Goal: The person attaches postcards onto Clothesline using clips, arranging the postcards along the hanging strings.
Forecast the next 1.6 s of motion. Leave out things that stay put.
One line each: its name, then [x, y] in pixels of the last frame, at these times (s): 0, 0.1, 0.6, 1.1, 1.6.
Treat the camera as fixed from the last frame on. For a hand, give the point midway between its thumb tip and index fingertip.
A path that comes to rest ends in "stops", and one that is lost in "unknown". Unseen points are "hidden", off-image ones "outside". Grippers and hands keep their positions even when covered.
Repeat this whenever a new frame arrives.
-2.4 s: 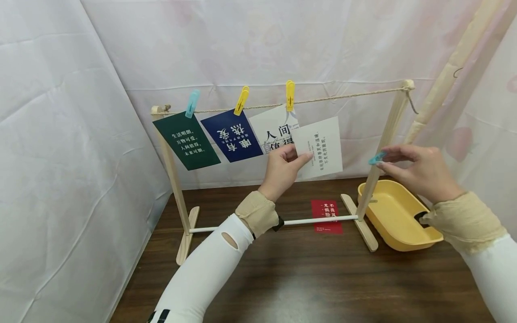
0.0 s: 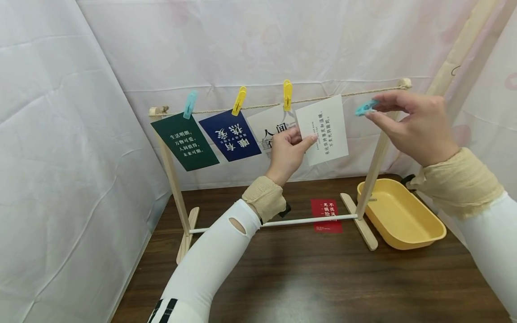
light blue clothespin: [366, 108] [365, 107] [360, 100] [350, 96] [344, 86]
right hand: [371, 107] [370, 105] [368, 99] [359, 96] [350, 77]

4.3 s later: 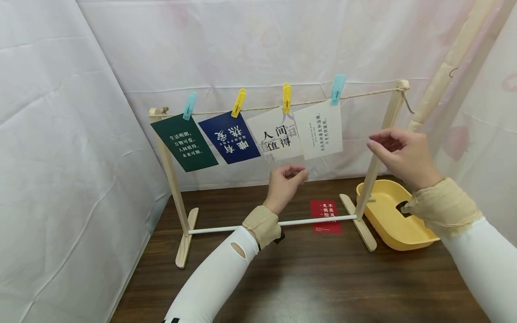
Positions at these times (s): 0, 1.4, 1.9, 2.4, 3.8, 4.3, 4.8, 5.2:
red postcard: [326, 216] [326, 216] [326, 216] [326, 216] [329, 243] [325, 254] [322, 256] [318, 258]

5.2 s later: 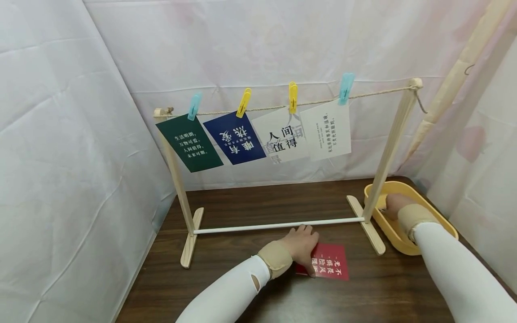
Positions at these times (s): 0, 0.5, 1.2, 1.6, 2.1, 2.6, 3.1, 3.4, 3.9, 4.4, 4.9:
red postcard: [324, 261] [323, 256] [329, 252] [332, 233] [335, 211] [335, 203] [340, 197] [336, 192] [338, 189] [339, 184] [342, 172]
gray clothespin: hidden [383, 204] [386, 205] [391, 208] [398, 196] [395, 191] [396, 185] [396, 180] [397, 175] [396, 170] [391, 166]
left hand: [316, 262] [319, 251] [322, 249] [325, 231] [325, 213] [326, 205] [329, 200] [329, 196] [329, 192] [332, 184] [335, 175]
right hand: [392, 215] [390, 208] [393, 206] [395, 208] [397, 195] [393, 192] [394, 186] [394, 183] [399, 179] [397, 174] [394, 166]

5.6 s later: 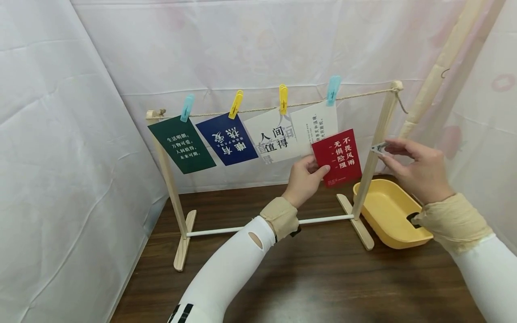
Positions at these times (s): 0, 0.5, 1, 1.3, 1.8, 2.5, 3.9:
red postcard: [337, 159] [343, 153] [349, 145] [352, 140] [357, 132] [363, 127] [362, 128]
gray clothespin: [379, 148] [383, 137] [388, 127] [393, 119] [400, 106] [401, 91] [386, 85]
left hand: [331, 162] [336, 157] [341, 150] [344, 146] [348, 138] [354, 133] [353, 132]
right hand: [384, 149] [391, 137] [396, 127] [401, 119] [408, 105] [412, 83] [389, 72]

